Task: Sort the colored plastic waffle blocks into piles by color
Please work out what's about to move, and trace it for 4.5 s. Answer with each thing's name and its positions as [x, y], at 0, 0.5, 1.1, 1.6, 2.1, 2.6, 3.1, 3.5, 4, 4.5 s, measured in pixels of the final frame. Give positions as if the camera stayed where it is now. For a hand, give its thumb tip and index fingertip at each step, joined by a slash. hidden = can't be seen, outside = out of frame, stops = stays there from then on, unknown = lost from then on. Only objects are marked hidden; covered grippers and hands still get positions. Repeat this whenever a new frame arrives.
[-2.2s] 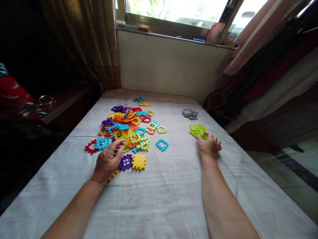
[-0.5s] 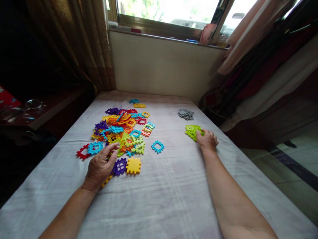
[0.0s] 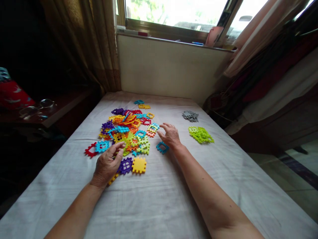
lime green open-frame block: [153, 129] [172, 127] hidden hidden hidden hidden hidden hidden hidden hidden
lime green waffle block: [144, 147] [144, 147] [144, 147] [143, 148] [206, 138] [208, 142] hidden hidden hidden hidden
lime green waffle block: hidden hidden hidden hidden [143, 140] [143, 140] [143, 140] [139, 142] [189, 133] [194, 131]
left hand: [123, 150]/[123, 144] [122, 150]/[124, 144] [115, 146]/[115, 141] [102, 142]/[106, 139] [103, 141]/[107, 140] [105, 142]/[107, 140] [104, 142]/[107, 138] [106, 142]/[109, 138] stops
right hand: [158, 132]/[159, 126] [172, 131]/[174, 127] [173, 140]/[173, 137] [143, 153]/[145, 145] [202, 139]/[210, 138] [204, 142]/[211, 139] [141, 147]/[138, 142] [134, 149]/[136, 140] [184, 136]/[190, 134] [183, 138]/[182, 136]

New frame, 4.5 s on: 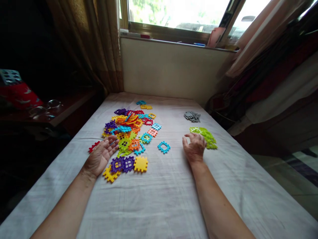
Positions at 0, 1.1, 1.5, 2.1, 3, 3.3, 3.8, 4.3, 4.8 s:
lime green waffle block: [146, 139] [145, 139] [163, 131] [198, 136] hidden hidden hidden hidden hidden
solid lime green block: hidden hidden [131, 136] [131, 136] [134, 135] [159, 133] [206, 132] hidden hidden
right hand: [184, 138]/[184, 136] [147, 143]/[144, 138] [162, 135]/[164, 130] [196, 134]/[198, 133] [138, 132]/[139, 133] [164, 131]/[165, 132] [209, 132]/[213, 136] [185, 131]/[184, 131] [131, 153]/[129, 145]

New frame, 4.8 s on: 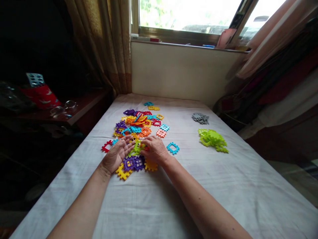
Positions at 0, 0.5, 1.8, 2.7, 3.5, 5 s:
lime green window block: [138, 146] [211, 140] hidden hidden hidden hidden
lime green arch block: [134, 153] [134, 153] [134, 153] [218, 143] hidden hidden
left hand: [125, 141]/[129, 138] [125, 141]/[128, 137] [110, 138]/[114, 135] [113, 139]/[116, 135] [116, 140]/[118, 134] [124, 118]/[121, 114]
right hand: [141, 153]/[139, 145] [206, 138]/[210, 136] [141, 153]/[139, 149] [214, 143]/[219, 141] [200, 131]/[213, 126] [149, 105]/[153, 102]

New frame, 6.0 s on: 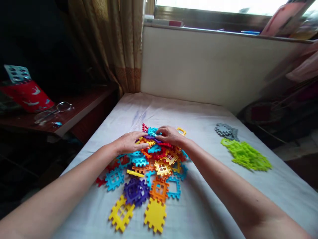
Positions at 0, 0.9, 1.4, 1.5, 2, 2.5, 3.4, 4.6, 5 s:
solid yellow block: [155, 215] [155, 215] [155, 215] [155, 215] [175, 217] [189, 220] [229, 195] [229, 195] hidden
yellow window block: [162, 168] [162, 168] [152, 174] [147, 170] [146, 181] [155, 213] [146, 209] [235, 203] [251, 221]
yellow arch block: [122, 212] [122, 212] [122, 212] [122, 212] [122, 212] [122, 212] [122, 212] [143, 207] [167, 226]
orange window block: [160, 190] [176, 216] outside [185, 229] [185, 229] [185, 229] [185, 229] [185, 229] [182, 219]
heap of mixed-color waffle blocks: [148, 162] [159, 169] [155, 166] stops
left hand: [148, 145]/[148, 135] [130, 183]/[126, 165] outside/[154, 207] [151, 231]/[146, 198] [146, 224]/[144, 193] [145, 232]/[144, 202] [110, 206]/[110, 185] [141, 227]/[134, 200] [159, 234]/[163, 209]
right hand: [156, 137]/[155, 135] [176, 205]/[174, 188] [200, 222]/[191, 211] [203, 224]/[193, 209] outside/[176, 233] [192, 237]/[189, 222] [145, 219]/[144, 202] [225, 193]/[218, 184] [176, 231]/[172, 211]

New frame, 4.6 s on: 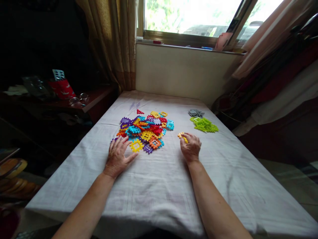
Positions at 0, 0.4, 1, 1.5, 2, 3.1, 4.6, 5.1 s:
yellow arch block: [137, 145] [151, 148] [191, 138] hidden hidden hidden hidden hidden
yellow waffle block: hidden hidden hidden [157, 135] [158, 137] [185, 137] hidden hidden
yellow lattice block: [147, 135] [147, 135] [147, 135] [147, 135] [147, 135] [147, 135] [184, 135] hidden
orange window block: [155, 143] [155, 142] [156, 142] [144, 146] [138, 146] [136, 141] stops
left hand: [136, 152]/[132, 142] [145, 153]/[147, 142] [150, 153]/[153, 145] [141, 147]/[141, 147] [142, 148]/[137, 145] [138, 147]/[137, 144] [136, 146]/[135, 142] [136, 146]/[135, 142]
right hand: [182, 138]/[181, 136] [153, 147]/[151, 143] [197, 138]/[195, 136] [172, 138]/[171, 137] [158, 139]/[159, 136] [182, 140]/[186, 133] [188, 137]/[187, 135] [158, 137]/[157, 136]

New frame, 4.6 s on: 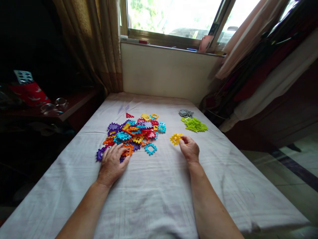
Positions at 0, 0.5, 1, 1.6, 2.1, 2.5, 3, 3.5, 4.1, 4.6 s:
yellow waffle block: [139, 139] [139, 139] [140, 140] [188, 140] hidden hidden hidden hidden hidden hidden
yellow open-frame block: hidden hidden hidden hidden hidden [146, 132] [166, 131] [183, 137] hidden hidden
right hand: [181, 139]/[179, 138] [150, 142]/[149, 141] [145, 141]/[143, 142] [196, 141]/[193, 140] [155, 137]/[153, 137] [145, 134]/[144, 132] [169, 130]/[168, 130] [188, 133]/[189, 131] [175, 136]/[178, 131] [157, 135]/[157, 131]

